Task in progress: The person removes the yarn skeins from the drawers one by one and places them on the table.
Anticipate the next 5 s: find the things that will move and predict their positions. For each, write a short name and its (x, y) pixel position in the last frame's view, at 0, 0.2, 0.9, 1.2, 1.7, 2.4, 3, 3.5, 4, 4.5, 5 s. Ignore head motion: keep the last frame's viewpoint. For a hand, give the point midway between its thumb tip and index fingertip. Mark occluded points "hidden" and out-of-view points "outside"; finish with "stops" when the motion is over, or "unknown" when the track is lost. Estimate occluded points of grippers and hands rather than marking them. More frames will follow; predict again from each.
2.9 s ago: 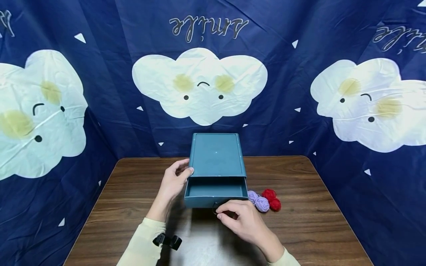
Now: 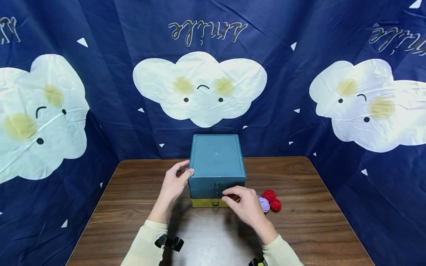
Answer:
teal middle drawer with pale loop pull: (216, 194) (216, 194) (216, 194) (216, 194) (217, 195) (217, 197) (217, 202) (217, 206) stops
right hand: (217, 197) (216, 199) (212, 205) (211, 206) (209, 206) (209, 210) (209, 217) (209, 224) (208, 231) (208, 232) (211, 226)

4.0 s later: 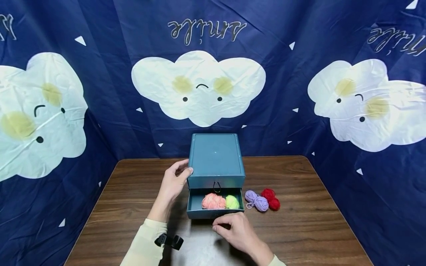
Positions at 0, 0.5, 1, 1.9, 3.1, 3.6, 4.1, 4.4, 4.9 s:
pink yarn skein: (214, 202) (214, 202) (214, 202) (214, 202) (211, 199) (211, 200) (212, 198) (215, 196) (220, 195)
right hand: (207, 229) (206, 231) (210, 225) (213, 206) (209, 202) (211, 203) (212, 200) (214, 199) (220, 196)

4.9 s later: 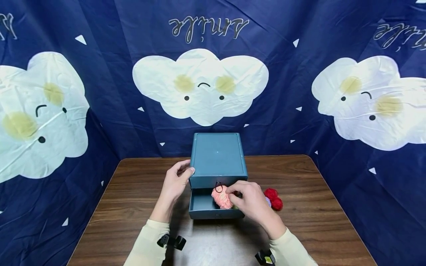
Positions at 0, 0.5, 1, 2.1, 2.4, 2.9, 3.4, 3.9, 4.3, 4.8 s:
pink yarn skein: (222, 197) (228, 197) (236, 199) (265, 198) (271, 196) (282, 195) (289, 196) (291, 199) stops
right hand: (222, 196) (228, 196) (240, 197) (271, 197) (277, 195) (287, 194) (295, 195) (295, 197) stops

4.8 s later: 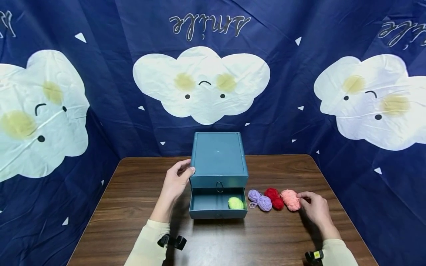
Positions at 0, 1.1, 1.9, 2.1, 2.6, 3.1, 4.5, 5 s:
right hand: (295, 199) (298, 195) (281, 190) (276, 191) (264, 194) (251, 197) (229, 199) (223, 199)

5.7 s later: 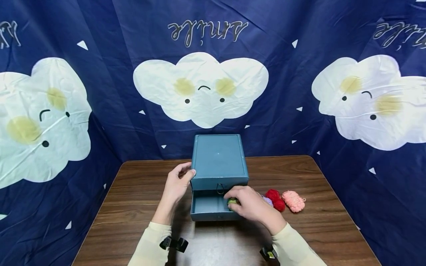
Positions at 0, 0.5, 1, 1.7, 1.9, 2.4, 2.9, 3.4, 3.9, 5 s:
lime green yarn skein: (234, 203) (234, 206) (234, 207) (237, 204) (237, 204) (237, 206) (237, 204) (238, 203) (241, 201) (248, 194)
right hand: (221, 203) (222, 206) (225, 209) (227, 206) (229, 206) (232, 209) (229, 208) (228, 204) (231, 200) (242, 193)

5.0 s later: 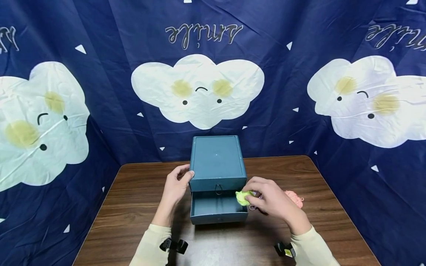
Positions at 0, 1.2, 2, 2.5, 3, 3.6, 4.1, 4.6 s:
lime green yarn skein: (244, 198) (256, 199) (257, 209) (257, 212) (258, 215) (258, 220) (260, 216) (261, 216)
right hand: (238, 196) (253, 198) (253, 208) (253, 211) (254, 214) (255, 218) (257, 213) (251, 215)

